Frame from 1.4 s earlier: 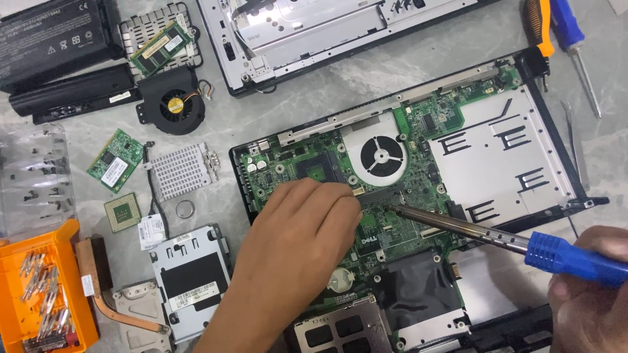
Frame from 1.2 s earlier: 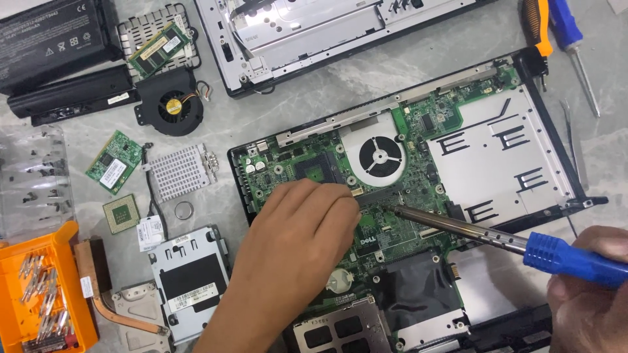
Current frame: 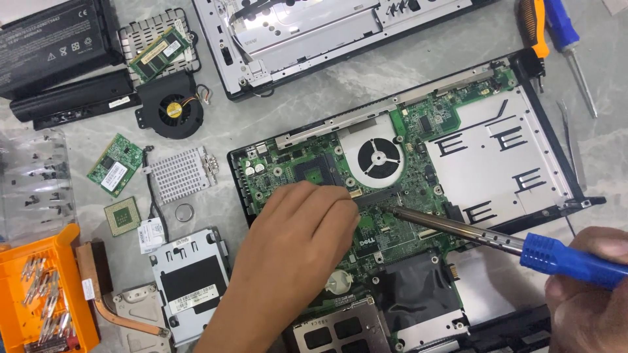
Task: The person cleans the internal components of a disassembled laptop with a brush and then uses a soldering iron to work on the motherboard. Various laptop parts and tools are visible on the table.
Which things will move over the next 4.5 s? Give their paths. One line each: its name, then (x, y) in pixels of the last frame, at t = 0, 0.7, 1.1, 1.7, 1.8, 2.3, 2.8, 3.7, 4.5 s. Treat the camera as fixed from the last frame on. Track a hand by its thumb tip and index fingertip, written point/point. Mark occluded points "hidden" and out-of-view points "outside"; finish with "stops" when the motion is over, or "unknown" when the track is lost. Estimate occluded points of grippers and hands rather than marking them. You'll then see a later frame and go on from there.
blue-handled soldering iron: (534, 252) (532, 252) (530, 252) (531, 251) (531, 251) outside outside outside outside
left hand: (350, 213)/(347, 218) (350, 212)/(346, 218) (356, 214)/(349, 216) (357, 215)/(351, 218) (357, 220)/(353, 217) (354, 229)/(353, 212) (352, 216)/(352, 210) (355, 221)/(350, 214) (352, 223)/(350, 217)
right hand: (574, 273)/(585, 272) (573, 281)/(593, 260) (627, 255)/(585, 256) (601, 250)/(593, 251) (575, 260)/(597, 264) outside outside outside outside

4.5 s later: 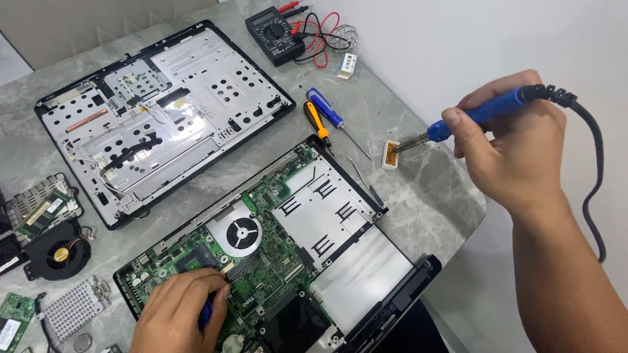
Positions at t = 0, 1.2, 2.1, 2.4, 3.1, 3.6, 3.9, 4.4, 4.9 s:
blue-handled soldering iron: (459, 122) (457, 125) (462, 125) (474, 128) (353, 219) (346, 222) stops
right hand: (447, 107)/(474, 104) (446, 109)/(474, 107) (455, 106)/(484, 104) (473, 105)/(506, 101) (380, 194)/(394, 190) (372, 196)/(381, 193) (371, 196)/(381, 191) (368, 197)/(381, 192) (364, 198)/(380, 193)

